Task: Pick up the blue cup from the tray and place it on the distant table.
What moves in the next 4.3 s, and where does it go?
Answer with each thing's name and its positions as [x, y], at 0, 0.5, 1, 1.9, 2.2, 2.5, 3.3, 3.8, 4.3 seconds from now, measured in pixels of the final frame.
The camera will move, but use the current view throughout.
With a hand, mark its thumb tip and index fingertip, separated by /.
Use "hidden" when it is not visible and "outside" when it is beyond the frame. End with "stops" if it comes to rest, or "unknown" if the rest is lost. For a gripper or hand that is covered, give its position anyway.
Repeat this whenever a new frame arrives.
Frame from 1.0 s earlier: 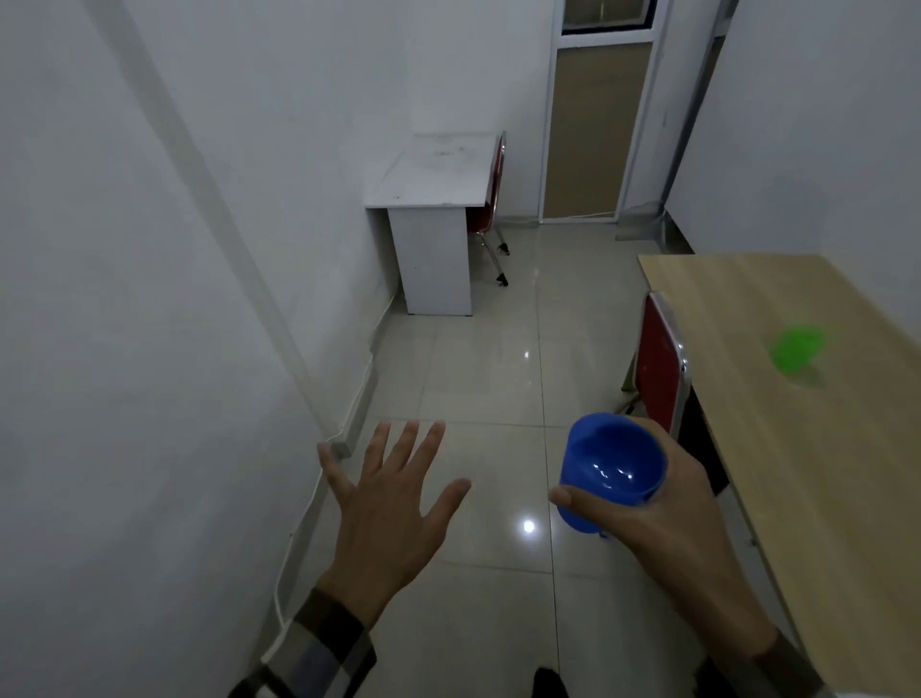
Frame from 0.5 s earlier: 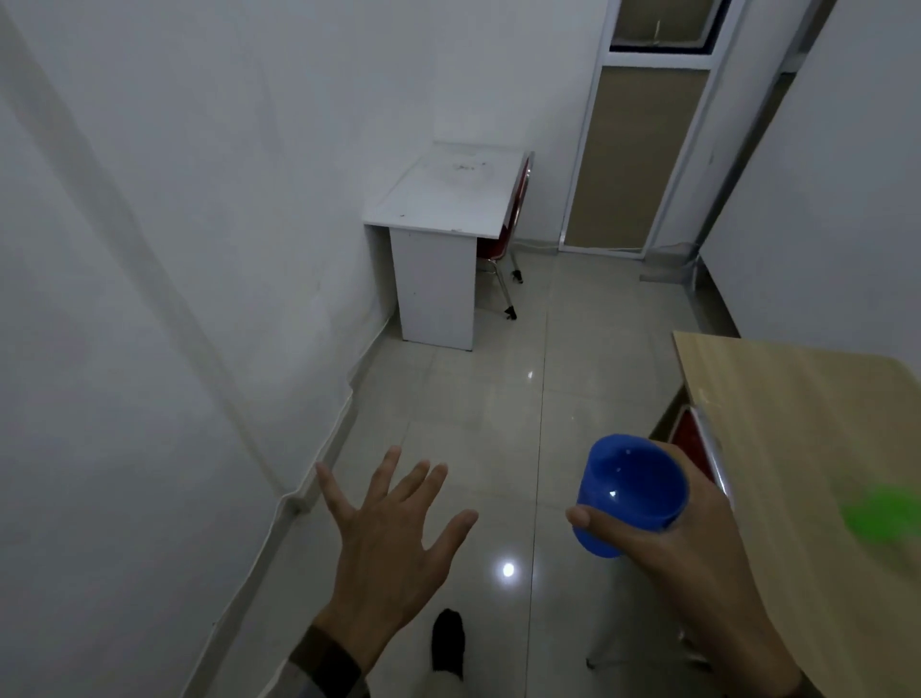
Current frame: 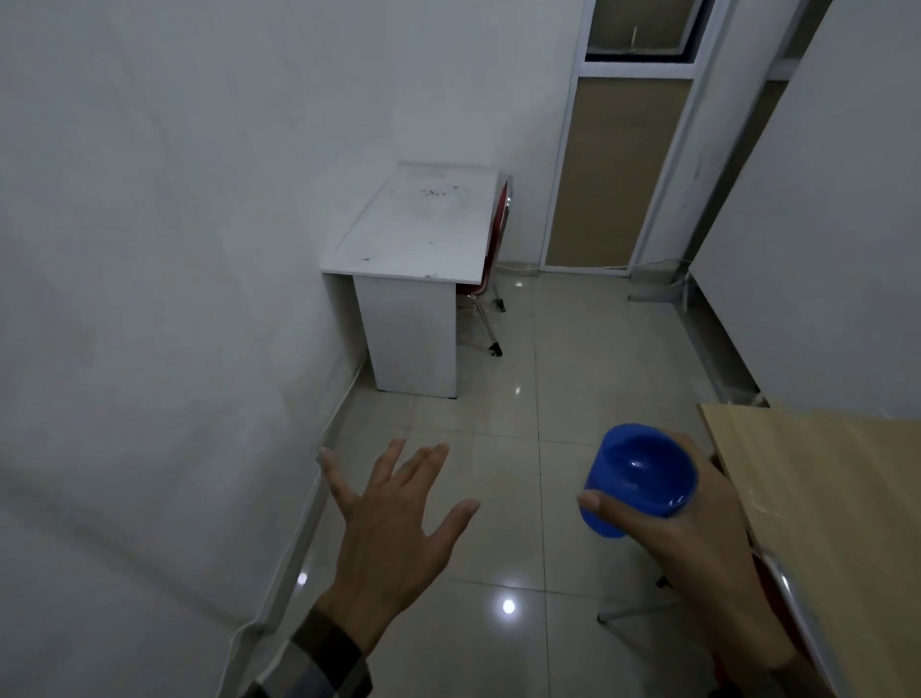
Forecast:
blue plastic cup: [639, 476] [584, 277] [572, 202] [588, 141] [589, 131] [572, 130] [513, 150] [466, 171] [443, 190]
left hand: [475, 495]/[446, 442] [487, 314]/[465, 301] [500, 242]/[474, 234] [544, 173]/[520, 171] [553, 158]/[529, 155] [527, 158]/[504, 163] [502, 185]/[484, 182] stops
right hand: [581, 514]/[619, 440] [555, 301]/[574, 263] [548, 215]/[564, 195] [573, 152]/[580, 137] [577, 143]/[580, 128] [565, 143]/[565, 129] [519, 157]/[504, 152] [472, 175]/[459, 173] [448, 195]/[437, 190]

